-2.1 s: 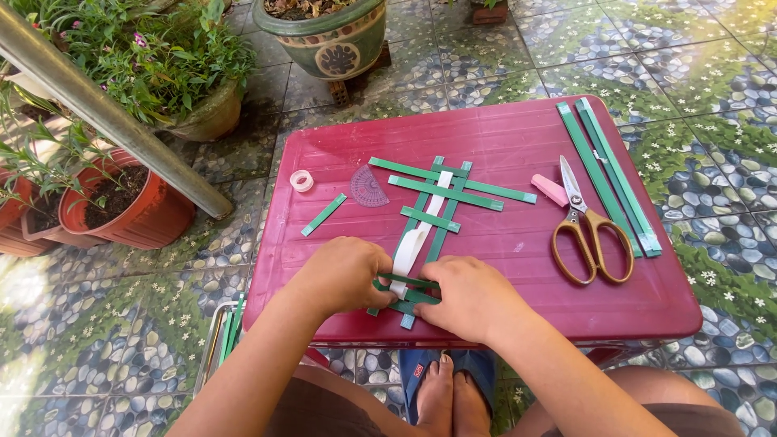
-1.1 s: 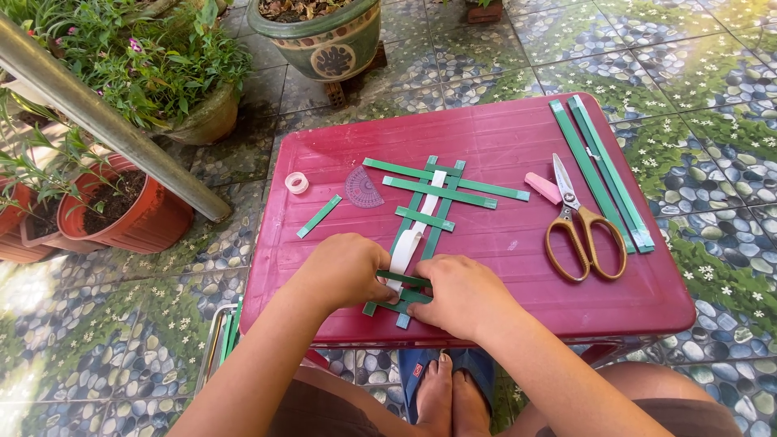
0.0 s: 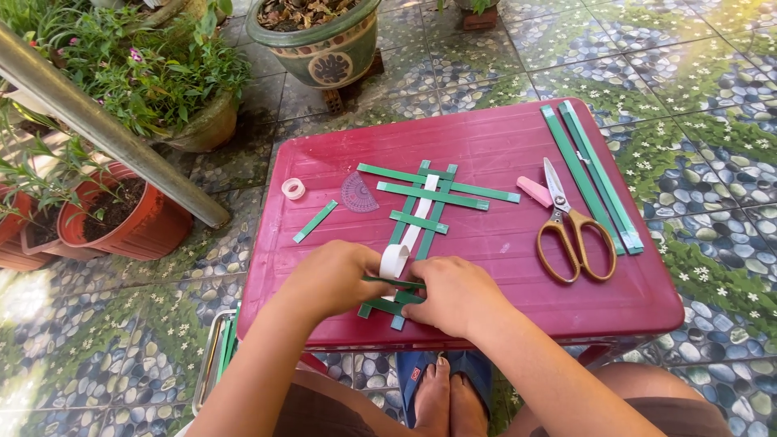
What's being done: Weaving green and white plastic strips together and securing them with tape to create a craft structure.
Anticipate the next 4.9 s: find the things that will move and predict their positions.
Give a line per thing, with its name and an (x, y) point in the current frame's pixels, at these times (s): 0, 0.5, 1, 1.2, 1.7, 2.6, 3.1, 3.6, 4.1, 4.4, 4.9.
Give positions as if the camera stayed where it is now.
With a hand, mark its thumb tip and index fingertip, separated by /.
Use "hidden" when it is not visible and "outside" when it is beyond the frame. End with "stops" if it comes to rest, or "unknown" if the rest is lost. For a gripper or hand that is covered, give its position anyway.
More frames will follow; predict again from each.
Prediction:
woven green and white strip frame: (409, 240) (414, 241) (413, 240) (411, 238) (403, 237) (392, 245) (394, 250) (396, 251) stops
left hand: (388, 291)/(386, 283) (410, 262)/(402, 247) (406, 252)/(407, 249) (410, 230)/(403, 243) (387, 213)/(393, 224) (382, 221)/(391, 219) (399, 223)/(399, 225) (406, 221)/(406, 223) (409, 223)/(410, 224) (413, 224)/(413, 225) (411, 218)/(414, 222)
right hand: (409, 309)/(412, 289) (410, 308)/(414, 289) (407, 307)/(415, 289) (406, 310)/(417, 292) (440, 235)/(443, 213) (402, 221)/(408, 223) (421, 197)/(423, 210) (414, 218)/(419, 217) (424, 204)/(415, 202) (422, 205)/(406, 202) (424, 206)/(401, 201)

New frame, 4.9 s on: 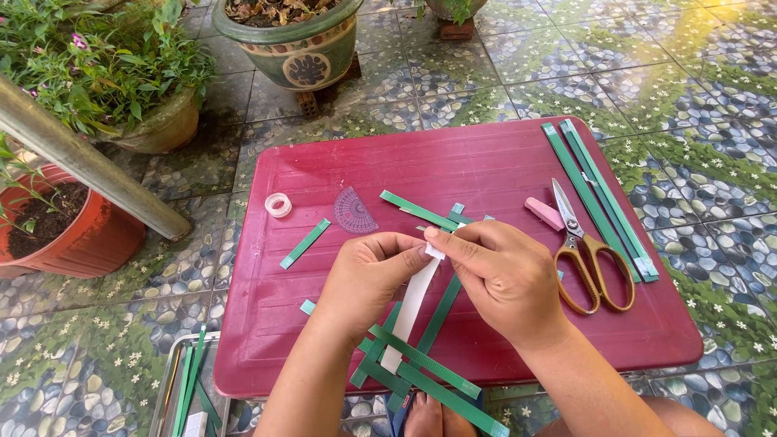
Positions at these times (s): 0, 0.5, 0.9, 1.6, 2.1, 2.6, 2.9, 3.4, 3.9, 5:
woven green and white strip frame: (421, 288) (421, 287) (420, 286) (419, 284) (411, 272) (414, 219) (466, 209) (384, 210) (491, 162) (464, 185)
left hand: (429, 249)/(428, 252) (430, 248)/(434, 251) (430, 246)/(435, 249) (422, 243)/(426, 244) (403, 221)/(408, 222) (439, 126)/(437, 132) (448, 67)/(444, 72) (415, 50)/(418, 57) (435, 61)/(434, 59) (457, 52)/(458, 56)
right hand: (453, 239)/(427, 233) (454, 243)/(426, 233) (454, 240)/(426, 232) (488, 224)/(472, 201) (559, 200)/(552, 174) (547, 205)/(506, 206) (587, 203)/(531, 185) (506, 290)/(489, 310) (524, 237)/(489, 229) (532, 229)/(514, 227)

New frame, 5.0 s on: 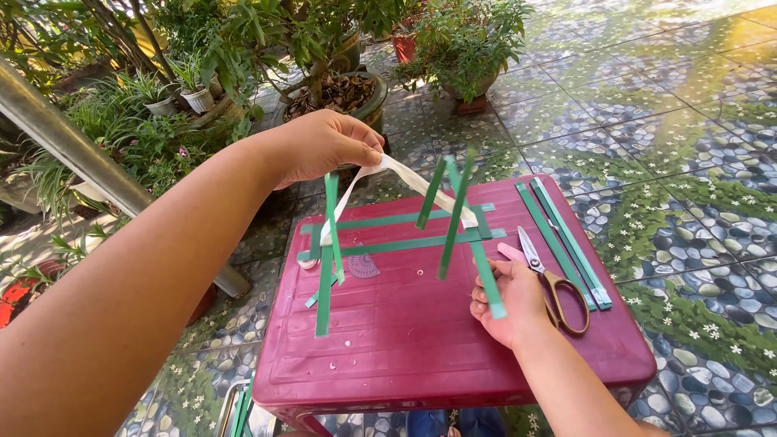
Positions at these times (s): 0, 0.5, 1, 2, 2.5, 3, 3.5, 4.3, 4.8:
woven green and white strip frame: (398, 231) (392, 228) (399, 242) (395, 235) (408, 237) (412, 230) (411, 243) (415, 252) (421, 247)
left hand: (380, 159)/(386, 159) (381, 158)/(383, 158) (383, 162)/(386, 161) (389, 162)/(392, 160) (394, 164)/(398, 163) (399, 168)/(403, 167) (402, 172)/(407, 172) (414, 177)/(417, 180) (412, 171)/(417, 173)

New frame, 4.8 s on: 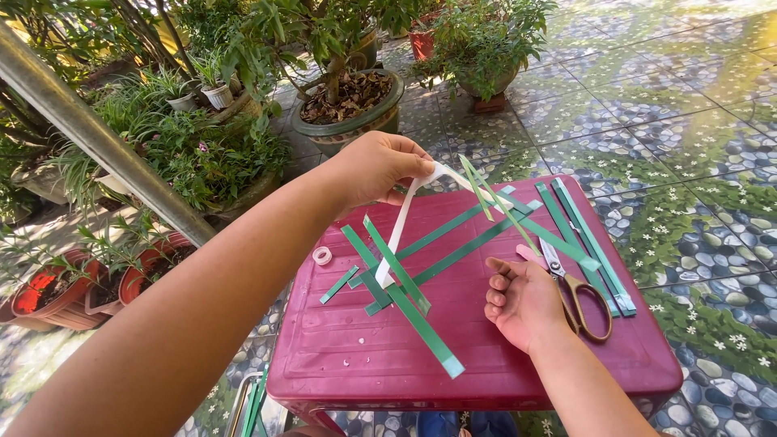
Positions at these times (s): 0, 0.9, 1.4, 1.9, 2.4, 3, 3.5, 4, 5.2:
woven green and white strip frame: (439, 248) (431, 251) (440, 261) (448, 273) (454, 294) (467, 299) (468, 300) (470, 295) (433, 266)
left hand: (432, 171)/(436, 172) (416, 169)/(417, 173) (426, 173)/(428, 175) (443, 189)/(446, 191) (443, 212)/(445, 214) (413, 196)/(418, 199) (383, 170)/(389, 171) (352, 142)/(359, 143) (415, 184)/(419, 187)
right hand: (513, 264)/(489, 262) (511, 265)/(486, 262) (494, 260)/(462, 263) (488, 259)/(448, 253) (479, 284)/(465, 252) (479, 291)/(484, 265) (486, 287)/(488, 263) (489, 280)/(487, 261) (492, 267)/(447, 254)

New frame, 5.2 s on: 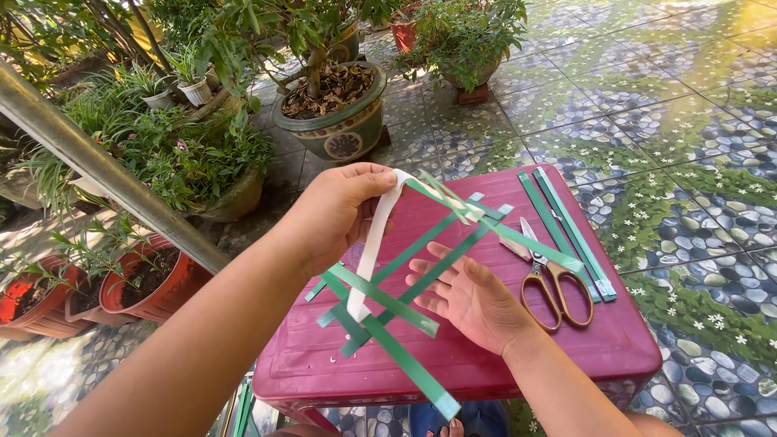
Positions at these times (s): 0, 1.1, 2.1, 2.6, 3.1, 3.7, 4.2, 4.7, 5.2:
woven green and white strip frame: (413, 261) (386, 244) (406, 286) (389, 300) (397, 289) (404, 293) (408, 291) stops
left hand: (392, 178)/(397, 181) (386, 181)/(392, 182) (380, 233)/(386, 234) (372, 245)/(378, 250) (389, 278)/(396, 282) (397, 306)/(390, 287) (405, 298)/(394, 282) (403, 292)/(390, 271) (409, 305)/(395, 286)
right hand: (472, 259)/(429, 248) (485, 261)/(436, 250) (466, 270)/(446, 262) (452, 279)/(445, 269) (454, 282)/(447, 274) (430, 323)/(431, 311) (438, 327)/(440, 314) (443, 322)/(447, 317) (443, 341)/(445, 312)

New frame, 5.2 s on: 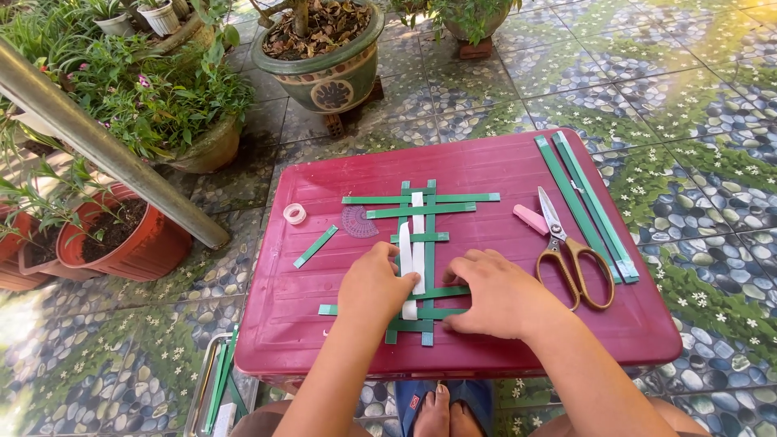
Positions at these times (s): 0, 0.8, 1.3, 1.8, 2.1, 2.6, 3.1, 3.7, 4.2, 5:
woven green and white strip frame: (415, 260) (423, 256) (431, 253) (438, 253) (416, 270) (416, 269) (425, 269) (426, 268) (427, 267) (425, 260)
left hand: (412, 278)/(395, 255) (424, 284)/(407, 254) (418, 269)/(405, 255) (433, 329)/(439, 308) (455, 422)/(450, 421) (432, 370)/(445, 340) (421, 337)/(428, 305) (431, 303)/(420, 298) (420, 302)/(415, 299) (429, 205)/(435, 184)
right hand: (449, 319)/(451, 287) (461, 316)/(459, 280) (462, 316)/(462, 281) (464, 316)/(458, 249) (462, 321)/(457, 276) (466, 323)/(465, 295) (475, 328)/(476, 307) (474, 331)/(478, 312) (474, 332)/(479, 314) (475, 325)/(476, 307)

